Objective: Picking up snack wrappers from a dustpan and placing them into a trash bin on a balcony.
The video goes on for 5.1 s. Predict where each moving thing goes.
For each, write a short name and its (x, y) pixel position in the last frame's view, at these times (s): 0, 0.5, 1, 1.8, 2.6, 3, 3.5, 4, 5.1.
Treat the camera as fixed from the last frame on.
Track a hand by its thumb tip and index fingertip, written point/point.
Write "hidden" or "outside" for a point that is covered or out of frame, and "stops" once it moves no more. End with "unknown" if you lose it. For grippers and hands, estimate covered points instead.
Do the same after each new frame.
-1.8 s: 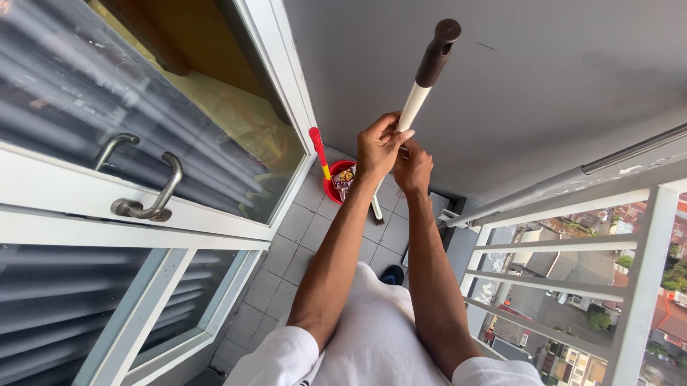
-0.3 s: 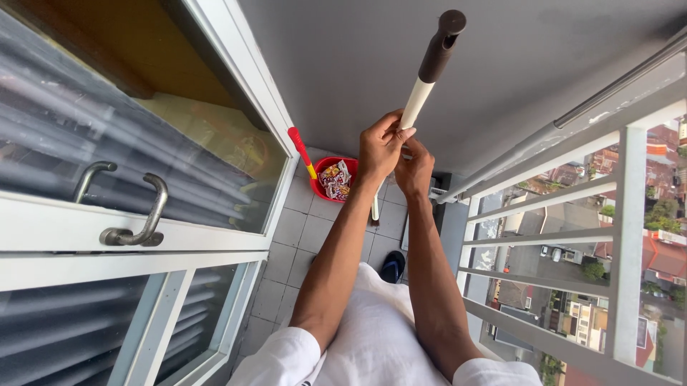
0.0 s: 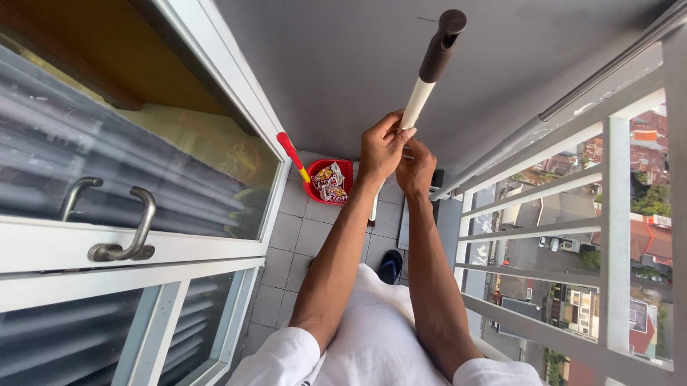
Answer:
cream broom with brown grip: (405, 130) (429, 124) (448, 112) (434, 106) (396, 121) (391, 124) (408, 124) (419, 116) (394, 107)
left hand: (413, 130)/(412, 113) (438, 124)/(438, 107) (459, 111)/(459, 95) (445, 105)/(443, 89) (404, 121)/(400, 106) (400, 123)/(397, 107) (415, 123)/(415, 106) (428, 115)/(428, 100) (399, 105)/(400, 90)
right hand: (394, 149)/(397, 133) (417, 146)/(421, 131) (437, 135)/(441, 120) (425, 127)/(428, 115) (391, 143)/(391, 131) (383, 145)/(387, 129) (397, 145)/(403, 133) (412, 138)/(416, 133) (392, 133)/(391, 125)

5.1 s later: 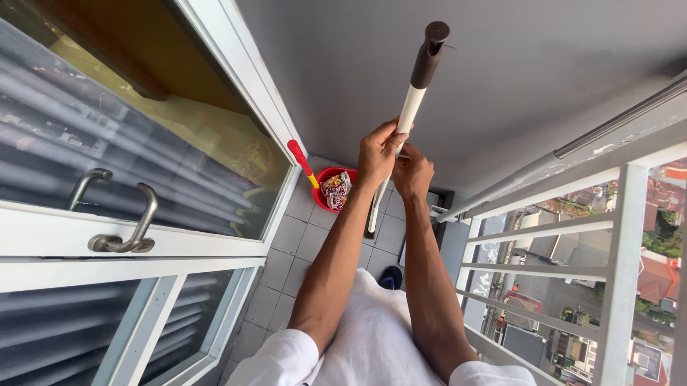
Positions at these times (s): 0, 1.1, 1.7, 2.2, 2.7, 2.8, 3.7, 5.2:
cream broom with brown grip: (401, 133) (418, 138) (428, 140) (414, 137) (398, 134) (395, 133) (381, 129) (411, 140)
left hand: (405, 133)/(408, 117) (424, 136)/(428, 123) (435, 140)/(439, 127) (419, 137)/(421, 121) (403, 135)/(405, 120) (400, 135)/(402, 120) (385, 131)/(384, 116) (418, 140)/(418, 124)
right hand: (397, 157)/(398, 149) (409, 160)/(412, 154) (421, 162)/(424, 150) (407, 159)/(411, 148) (392, 156)/(395, 147) (389, 156)/(391, 147) (374, 154)/(377, 143) (403, 159)/(405, 153)

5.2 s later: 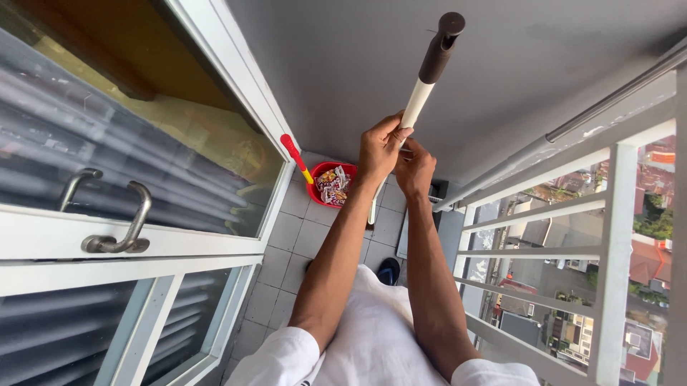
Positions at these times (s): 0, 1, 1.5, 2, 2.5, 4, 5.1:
cream broom with brown grip: (405, 130) (404, 134) (380, 134) (366, 133) (363, 134) (275, 151) (265, 138)
left hand: (411, 128)/(411, 112) (410, 131)/(412, 118) (386, 133)/(388, 119) (369, 133)/(372, 121) (367, 136)/(365, 119) (271, 155)/(270, 139) (274, 138)/(269, 128)
right hand: (397, 149)/(399, 143) (396, 154)/(401, 142) (375, 156)/(378, 145) (363, 157)/(365, 144) (357, 157)/(359, 146) (286, 174)/(282, 166) (295, 159)/(289, 138)

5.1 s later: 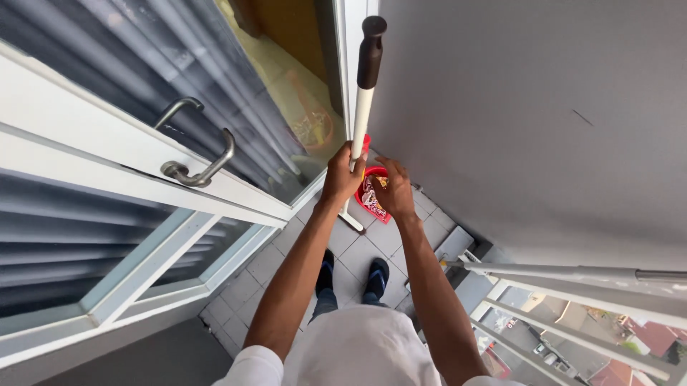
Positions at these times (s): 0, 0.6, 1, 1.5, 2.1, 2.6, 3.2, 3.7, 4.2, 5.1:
cream broom with brown grip: (356, 150) (350, 147) (344, 143) (344, 140) (344, 147) (345, 148) (342, 145) (340, 143) (347, 145) (348, 147)
left hand: (365, 154)/(364, 142) (356, 160)/(351, 154) (353, 151)/(348, 150) (351, 144)/(347, 141) (350, 151)/(346, 148) (350, 153)/(347, 149) (342, 154)/(341, 150) (341, 149)/(342, 148) (347, 154)/(347, 149) (353, 152)/(350, 146)
right hand: (372, 179)/(377, 158) (373, 165)/(373, 148) (364, 157)/(365, 136) (355, 153)/(356, 133) (358, 150)/(354, 136) (364, 146)/(359, 136) (393, 147)/(399, 142) (405, 146)/(414, 145) (410, 148)/(419, 155) (409, 167)/(416, 168)

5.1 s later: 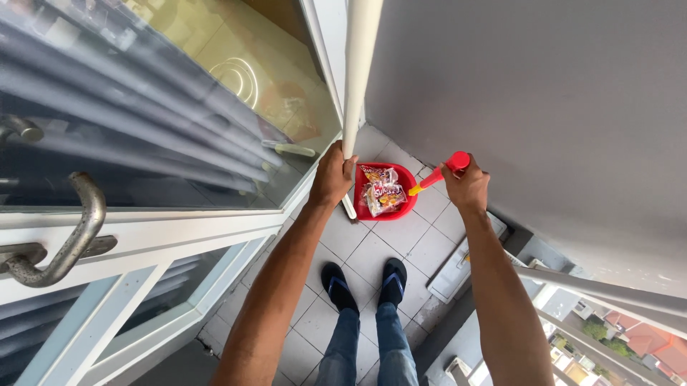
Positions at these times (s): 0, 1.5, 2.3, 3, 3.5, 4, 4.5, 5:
cream broom with brown grip: (348, 148) (435, 172) (515, 170) (509, 157) (510, 177) (549, 245) (570, 310) (603, 332)
red long-handled dustpan with snack wrappers: (385, 192) (476, 273) (544, 283) (511, 274) (497, 288) (514, 368) outside outside
left hand: (356, 155)/(350, 147) (432, 190)/(443, 171) (513, 191)/(515, 185) (513, 175)/(514, 164) (511, 198)/(511, 187) (542, 264)/(545, 257) (561, 327)/(562, 320) (586, 346)/(600, 341)
right hand: (441, 165)/(453, 166) (613, 264)/(627, 273) outside (666, 302)/(680, 314) (655, 349)/(665, 360) outside outside outside

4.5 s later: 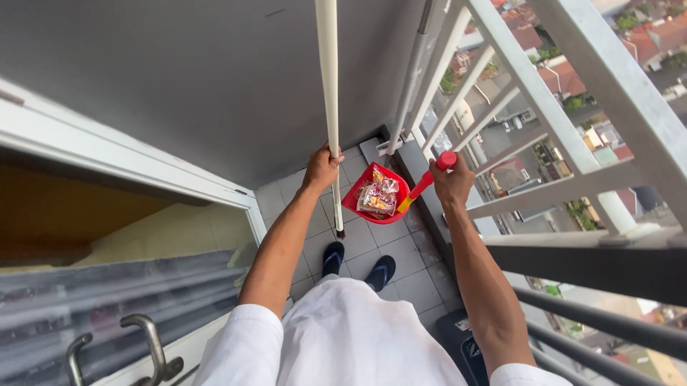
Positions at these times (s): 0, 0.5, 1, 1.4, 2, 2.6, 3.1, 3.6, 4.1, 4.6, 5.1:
cream broom with brown grip: (334, 148) (354, 139) (374, 140) (400, 156) (431, 210) (446, 230) (467, 249) (485, 270) (502, 303) (516, 334) (533, 361)
red long-handled dustpan with snack wrappers: (378, 195) (387, 196) (393, 199) (405, 222) (434, 274) (445, 298) (450, 314) (451, 328) (448, 346) (447, 368) outside
left hand: (342, 155)/(338, 153) (360, 149)/(357, 142) (379, 151)/(376, 142) (402, 168)/(401, 161) (431, 223)/(431, 216) (445, 241)/(446, 236) (462, 259)/(468, 254) (476, 280)/(483, 276) (491, 313)/(500, 308) (504, 340)/(511, 336) (520, 370)/(527, 364)
right hand: (431, 160)/(446, 155) (449, 178)/(464, 179) (459, 199)/(476, 205) (477, 235)/(492, 245) (504, 301)/(517, 311) (514, 340)/(527, 354) (516, 370)/outside outside outside outside outside

